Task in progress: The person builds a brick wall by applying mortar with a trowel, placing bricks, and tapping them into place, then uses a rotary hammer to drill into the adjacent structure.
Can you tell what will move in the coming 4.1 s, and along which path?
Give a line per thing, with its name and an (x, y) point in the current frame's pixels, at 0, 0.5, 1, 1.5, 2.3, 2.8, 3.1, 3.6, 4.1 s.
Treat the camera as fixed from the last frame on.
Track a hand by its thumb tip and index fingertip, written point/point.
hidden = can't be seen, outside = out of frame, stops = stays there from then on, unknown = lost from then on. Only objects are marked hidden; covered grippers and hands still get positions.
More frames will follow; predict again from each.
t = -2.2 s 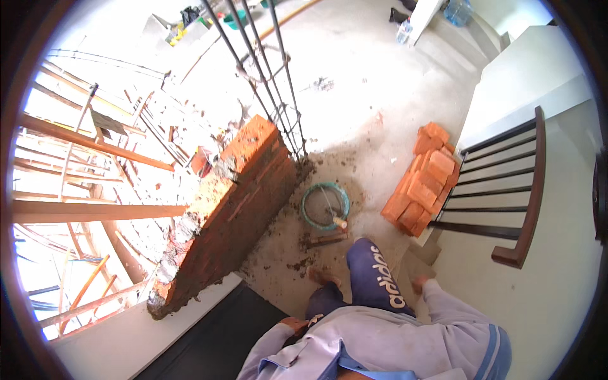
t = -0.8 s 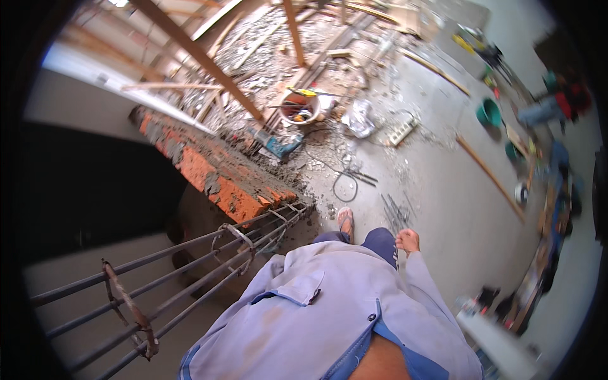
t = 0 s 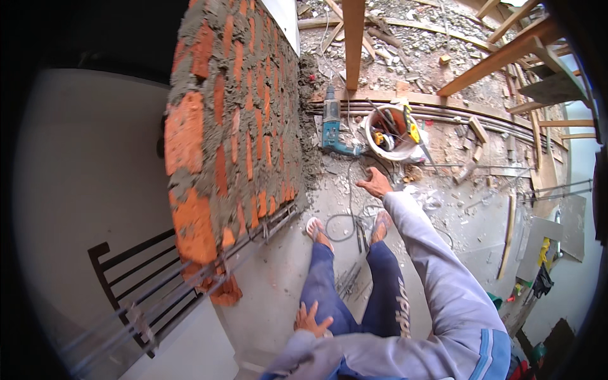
teal Makita rotary hammer drill: (331, 127) (334, 120) (335, 156) (340, 310) (155, 297) (112, 270) (83, 280) (81, 188) (122, 143)
left hand: (332, 322)/(314, 302) (319, 315)/(302, 301) (328, 325)/(311, 310) (273, 307)/(277, 302) (152, 271)/(169, 264) (108, 233)/(132, 240) (80, 249)/(101, 264) (93, 136)/(133, 134) (147, 87)/(177, 88)
right hand: (356, 184)/(368, 172) (324, 133)/(348, 117) (338, 173)/(349, 155) (357, 324)/(365, 287) (166, 325)/(173, 285) (148, 312)/(143, 300) (127, 325)/(137, 314) (109, 241)/(116, 217) (131, 195)/(138, 173)

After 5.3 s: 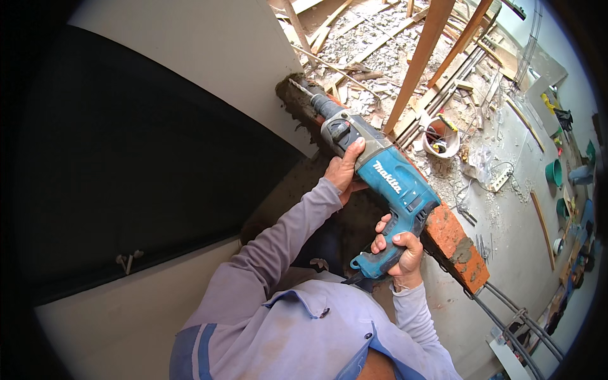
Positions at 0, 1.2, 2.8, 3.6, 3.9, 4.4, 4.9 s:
right hand: (398, 238)/(387, 217) (396, 236)/(384, 216) (393, 238)/(383, 225) (397, 222)/(385, 223) stops

